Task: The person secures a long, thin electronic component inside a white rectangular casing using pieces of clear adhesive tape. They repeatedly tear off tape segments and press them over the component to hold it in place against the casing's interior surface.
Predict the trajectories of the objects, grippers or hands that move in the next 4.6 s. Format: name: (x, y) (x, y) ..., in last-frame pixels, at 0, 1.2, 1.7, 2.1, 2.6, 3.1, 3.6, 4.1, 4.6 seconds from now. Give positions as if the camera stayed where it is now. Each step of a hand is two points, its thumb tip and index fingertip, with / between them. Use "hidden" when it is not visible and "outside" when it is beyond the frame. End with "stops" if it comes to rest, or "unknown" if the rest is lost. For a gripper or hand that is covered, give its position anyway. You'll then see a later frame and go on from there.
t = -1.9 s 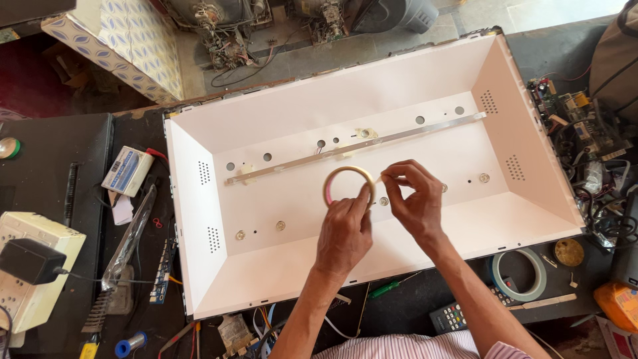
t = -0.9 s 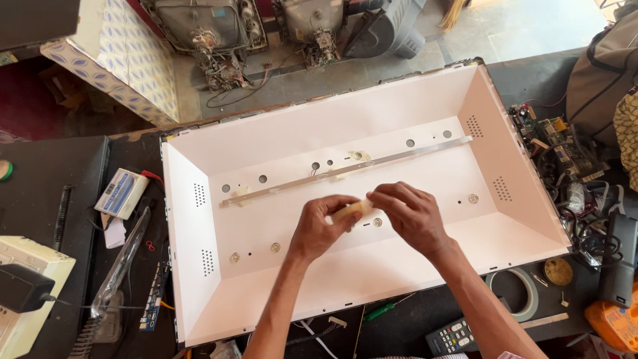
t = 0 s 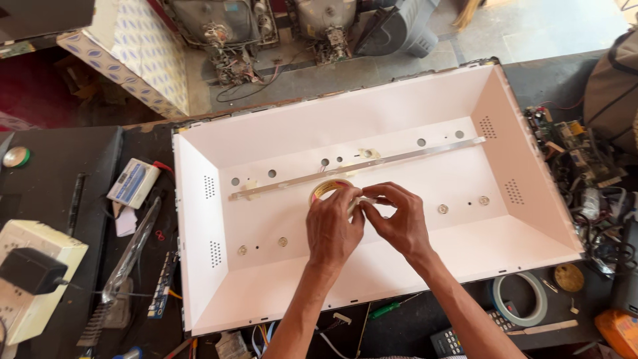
roll of clear tape: (334, 197) (338, 196) (328, 207) (324, 209) stops
piece of clear tape: hidden hidden (406, 173) (424, 138) (420, 139) stops
left hand: (358, 206)/(357, 192) (367, 203)/(362, 196) (352, 214)/(351, 211) (350, 220)/(347, 214) (348, 217)/(346, 213) (346, 213)/(344, 211) stops
right hand: (362, 204)/(362, 189) (372, 199)/(368, 201) (415, 171)/(406, 167) (428, 137)/(425, 133) (419, 137)/(420, 123) (421, 135)/(423, 121) (422, 136)/(426, 122) stops

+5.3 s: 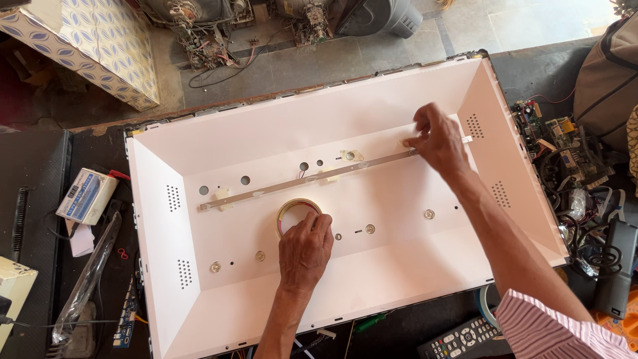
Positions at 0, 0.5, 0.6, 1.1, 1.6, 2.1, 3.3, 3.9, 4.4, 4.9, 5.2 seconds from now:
roll of clear tape: (299, 218) (299, 219) (300, 219) (298, 219) (300, 218) (299, 218) (318, 229) (308, 234) (304, 234) (295, 231) (288, 229)
left hand: (326, 225)/(324, 223) (327, 226)/(324, 224) (327, 225)/(325, 224) (326, 225)/(324, 225) (326, 224)/(324, 221) (327, 223)/(324, 224) (353, 234)/(339, 220) (344, 235)/(334, 232) (337, 237)/(329, 234) (330, 233)/(323, 236) (328, 232)/(321, 233)
right hand: (405, 141)/(419, 123) (402, 143)/(420, 133) (404, 144)/(420, 133) (406, 146)/(420, 132) (405, 145)/(421, 134) (410, 148)/(420, 133) (359, 233)/(359, 233) (354, 227)/(357, 226) (342, 233)/(354, 216) (338, 227)/(339, 226) (333, 225)/(335, 229)

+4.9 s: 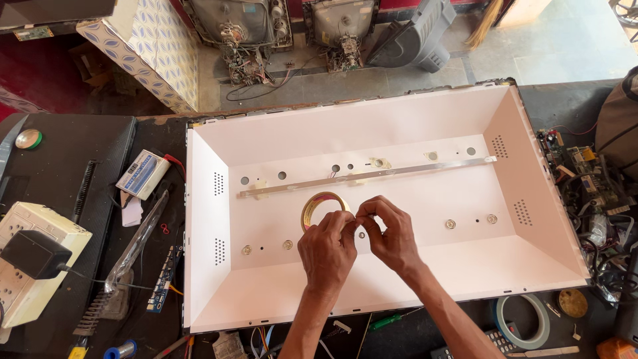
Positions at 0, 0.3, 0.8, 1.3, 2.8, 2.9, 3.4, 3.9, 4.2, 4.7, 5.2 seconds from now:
roll of clear tape: (325, 212) (318, 210) (313, 218) (297, 224) stops
piece of clear tape: hidden hidden hidden (364, 196) (272, 172) (273, 172) (276, 174) stops
left hand: (355, 218)/(348, 220) (353, 218)/(347, 217) (344, 229)/(342, 223) (328, 227)/(332, 225) (341, 244)/(330, 200) (350, 243)/(328, 198) (301, 200)/(284, 191) (305, 198)/(284, 190) stops
right hand: (361, 214)/(363, 213) (356, 214)/(358, 218) (353, 217)/(355, 219) (368, 192)/(361, 198) (285, 170)/(283, 168) (285, 170)/(283, 167) (289, 171)/(287, 164) (288, 169)/(288, 164) (286, 173)/(286, 164) (288, 174)/(298, 159) (287, 176)/(299, 160)

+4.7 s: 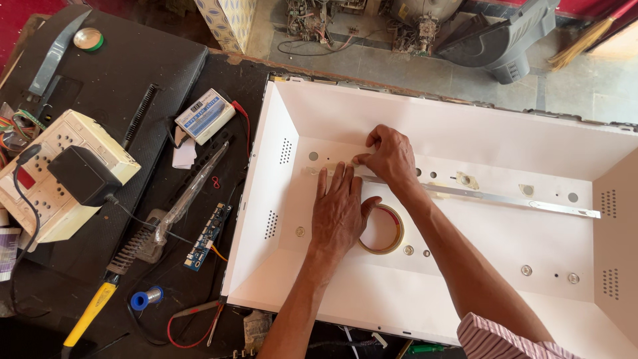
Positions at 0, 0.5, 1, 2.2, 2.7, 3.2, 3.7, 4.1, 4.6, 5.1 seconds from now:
roll of clear tape: (379, 228) (379, 228) (379, 228) (379, 228) (379, 228) (379, 228) (377, 236) (382, 231) (384, 244) (376, 241)
left hand: (378, 199)/(354, 181) (377, 198)/(353, 183) (377, 196)/(351, 179) (348, 201)/(334, 192) (332, 218)/(322, 209) (328, 226)/(322, 215) (369, 261)/(374, 246) (370, 250)/(375, 244) (393, 260)/(383, 234) (398, 247)/(394, 237)
right hand: (353, 162)/(370, 148) (351, 163)/(371, 150) (359, 165)/(371, 151) (346, 167)/(371, 153) (343, 166)/(366, 150) (350, 159)/(368, 149) (419, 189)/(426, 189) (420, 244)/(412, 224) (403, 241)/(403, 238) (410, 249)/(414, 248)

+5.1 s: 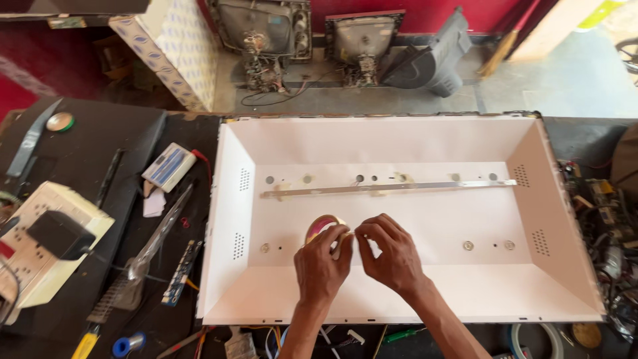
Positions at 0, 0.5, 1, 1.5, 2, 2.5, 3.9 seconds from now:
roll of clear tape: (326, 232) (327, 229) (325, 229) (325, 228) (338, 242) (342, 242) (321, 235)
left hand: (350, 235)/(346, 228) (348, 233)/(346, 229) (349, 233)/(346, 231) (364, 229)/(354, 233) (353, 230)/(350, 230) (362, 233)/(360, 237) (385, 222)/(368, 185)
right hand: (360, 235)/(361, 232) (353, 232)/(359, 223) (356, 230)/(359, 228) (363, 222)/(361, 227) (362, 227)/(366, 230) (374, 235)/(372, 230) (379, 169)/(379, 167)

